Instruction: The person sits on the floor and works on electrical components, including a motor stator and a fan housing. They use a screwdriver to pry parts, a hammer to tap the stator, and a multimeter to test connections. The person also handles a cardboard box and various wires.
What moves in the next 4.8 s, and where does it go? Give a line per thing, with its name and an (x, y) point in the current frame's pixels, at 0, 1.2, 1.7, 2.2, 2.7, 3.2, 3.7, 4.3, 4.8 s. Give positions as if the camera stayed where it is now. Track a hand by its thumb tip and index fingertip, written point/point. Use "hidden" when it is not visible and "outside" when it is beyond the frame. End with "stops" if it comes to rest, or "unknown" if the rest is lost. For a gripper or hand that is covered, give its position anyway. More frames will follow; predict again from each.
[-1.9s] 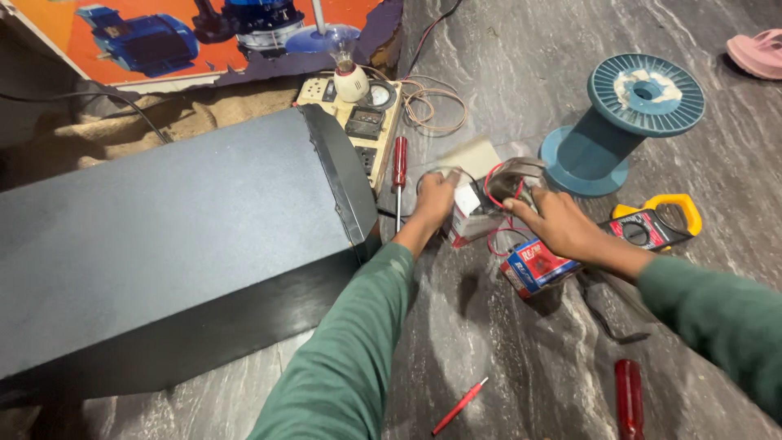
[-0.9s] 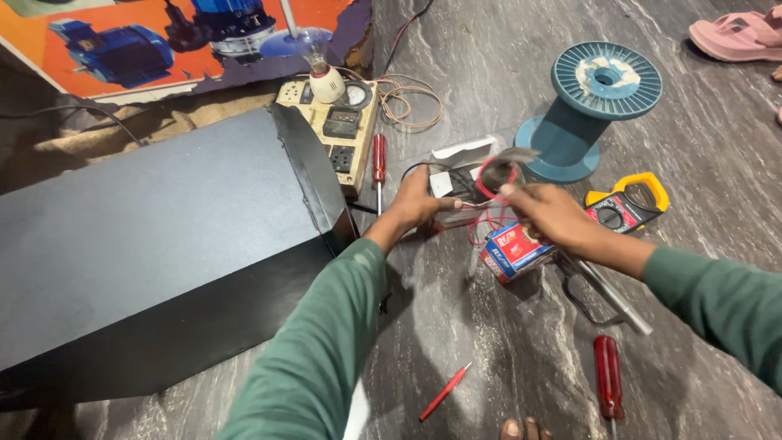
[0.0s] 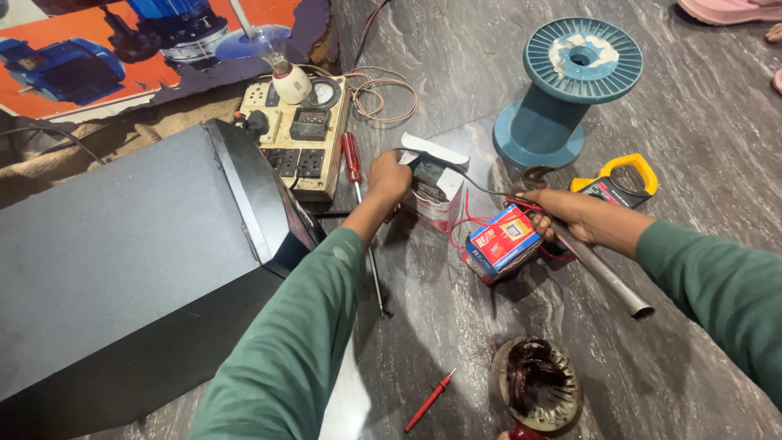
claw hammer with metal handle: (579, 248) (578, 219) stops
white and red cardboard box: (431, 191) (441, 188) (440, 187) (428, 175) (430, 195) (435, 193) stops
black multimeter probe with lead: (332, 215) (332, 215) (332, 215) (368, 183) (368, 267) (367, 349) stops
left hand: (399, 168)/(401, 159) (418, 166)/(407, 164) (416, 174)/(404, 160) (461, 221)/(477, 173) (487, 272)/(477, 275) (404, 191)/(400, 174) (409, 196)/(422, 164) (404, 209)/(418, 168) (408, 209)/(419, 173)
right hand: (523, 195)/(530, 212) (454, 183)/(473, 184) (455, 174)/(451, 143) (456, 156)/(441, 143) (447, 199)/(438, 171) (444, 196)/(439, 173) (448, 233)/(435, 174) (450, 213)/(442, 171) (452, 212)/(446, 187)

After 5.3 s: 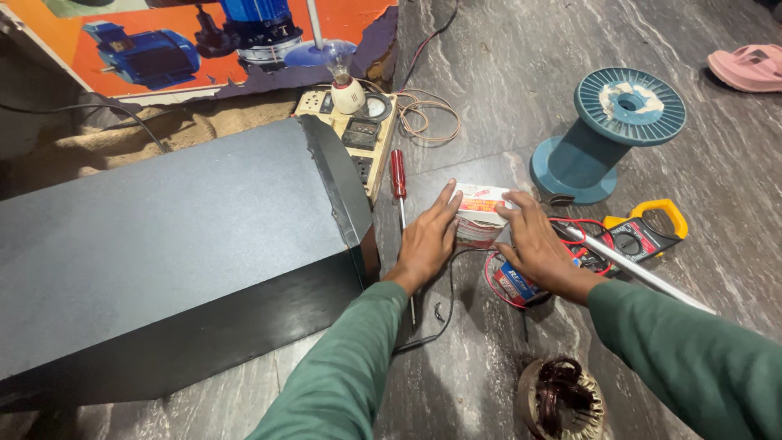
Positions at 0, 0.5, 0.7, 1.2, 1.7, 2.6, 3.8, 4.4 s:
motor stator with copper windings: (561, 400) (561, 400) (561, 400) (561, 400) (561, 400) (498, 326) (471, 331) (471, 330)
left hand: (454, 223)/(459, 193) (457, 216)/(458, 186) (456, 219)/(458, 189) (458, 304)/(494, 280) (542, 385)/(548, 342) (511, 295)/(496, 278) (470, 304)/(465, 275) (472, 302)/(465, 285)
right hand: (498, 243)/(498, 203) (522, 228)/(496, 204) (523, 235)/(495, 208) (535, 257)/(520, 223) (563, 350)/(549, 321) (506, 301)/(511, 289) (620, 379)/(611, 350) (550, 349)/(565, 339)

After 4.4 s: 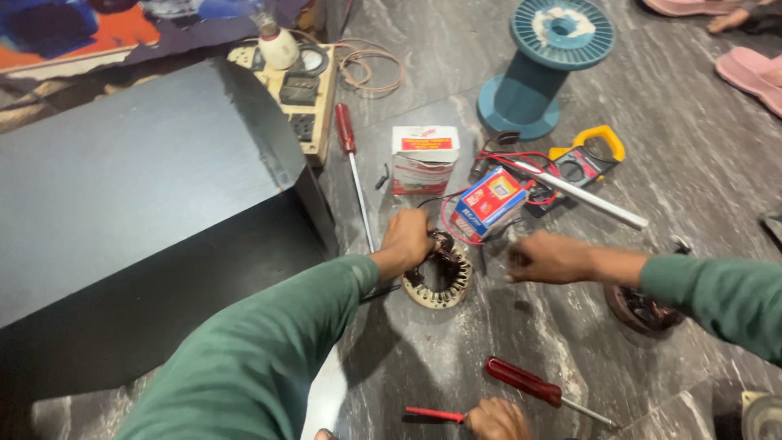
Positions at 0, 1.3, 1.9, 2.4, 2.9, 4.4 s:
motor stator with copper windings: (436, 271) (443, 266) (441, 257) (441, 259) (440, 259) (448, 247)
left hand: (435, 245)/(426, 231) (421, 264)/(414, 255) (421, 246)/(408, 244) (421, 248)/(412, 238) (418, 257)/(413, 238) (434, 268)/(433, 212)
right hand: (510, 278)/(523, 267) (446, 237)/(438, 225) (452, 255)/(466, 255) (451, 258)/(458, 265) (450, 259)/(456, 267) (480, 238)/(463, 228)

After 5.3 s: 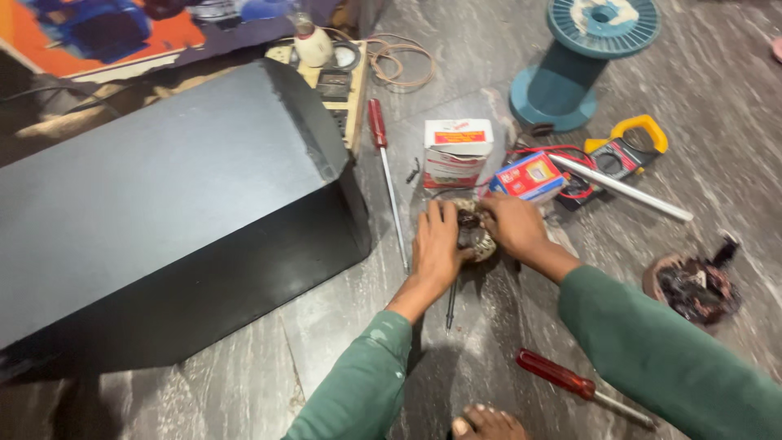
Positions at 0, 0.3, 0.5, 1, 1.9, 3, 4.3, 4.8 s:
left hand: (467, 254)/(453, 208) (469, 258)/(460, 226) (472, 257)/(462, 228) (433, 222)/(440, 213) (458, 263)/(439, 201) (457, 260)/(439, 187) (457, 252)/(465, 202) (462, 246)/(452, 220)
right hand: (483, 219)/(479, 209) (485, 211)/(480, 204) (479, 220)/(476, 208) (472, 221)/(447, 205) (472, 228)/(456, 203) (478, 221)/(459, 214) (472, 250)/(475, 244) (479, 249)/(473, 241)

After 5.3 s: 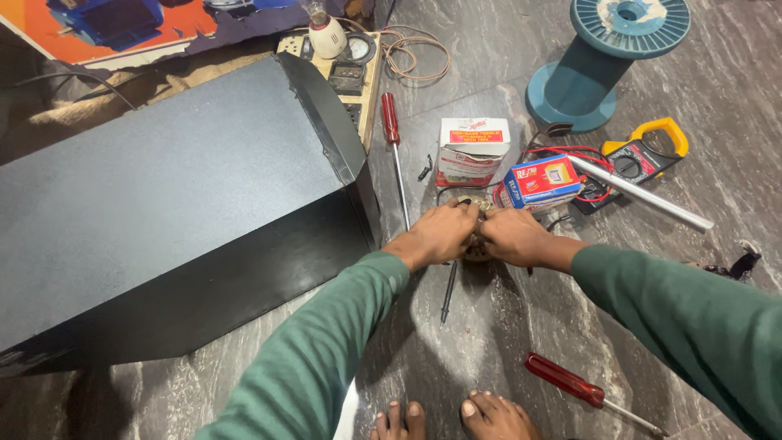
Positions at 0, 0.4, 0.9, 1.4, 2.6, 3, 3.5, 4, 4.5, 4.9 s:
motor stator with copper windings: (474, 229) (471, 224) (476, 224) (478, 225) (472, 225) (472, 223) (480, 229) (466, 253) (457, 275) (489, 238)
black multimeter probe with lead: (448, 293) (448, 293) (448, 293) (448, 293) (448, 293) (477, 278) (504, 264) (519, 229) (540, 220) (525, 268)
left hand: (463, 244)/(468, 215) (461, 236)/(467, 212) (475, 225)/(466, 217) (475, 220)/(474, 210) (474, 216)/(451, 194) (471, 212)/(447, 212) (480, 225)/(455, 228) (446, 224)/(435, 234) (442, 230)/(433, 240) (463, 215)/(460, 215)
right hand: (491, 245)/(494, 239) (489, 241)/(492, 235) (497, 243)/(482, 226) (499, 244)/(487, 227) (483, 234)/(481, 202) (495, 308)/(479, 286) (539, 294)/(517, 267) (533, 265)/(528, 249) (560, 225)/(560, 214) (525, 231)/(525, 228)

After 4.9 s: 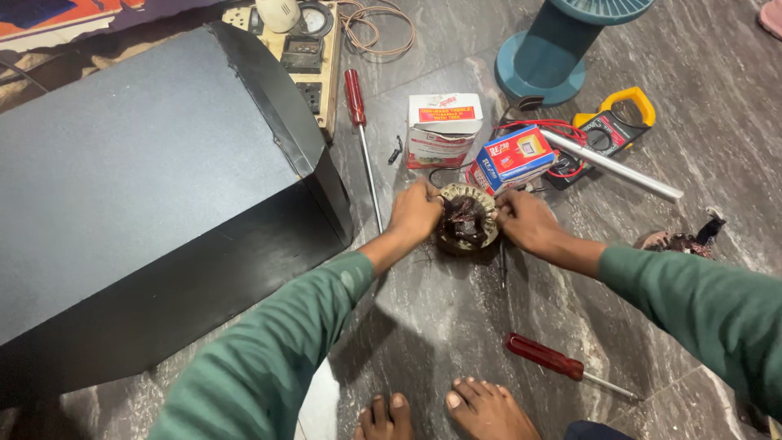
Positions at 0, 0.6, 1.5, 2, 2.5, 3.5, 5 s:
motor stator with copper windings: (464, 219) (463, 220) (462, 225) (461, 225) (465, 223) (419, 199) (489, 266)
left hand: (437, 197)/(434, 198) (435, 202)/(426, 201) (423, 199)/(416, 183) (430, 201)/(427, 191) (487, 262)/(485, 214) (448, 211)/(434, 193) (526, 288)/(503, 264)
right hand: (500, 210)/(500, 206) (487, 228)/(464, 204) (478, 217)/(458, 209) (480, 225)/(461, 215) (542, 243)/(537, 226) (602, 339)/(599, 313) (689, 240)/(731, 204)

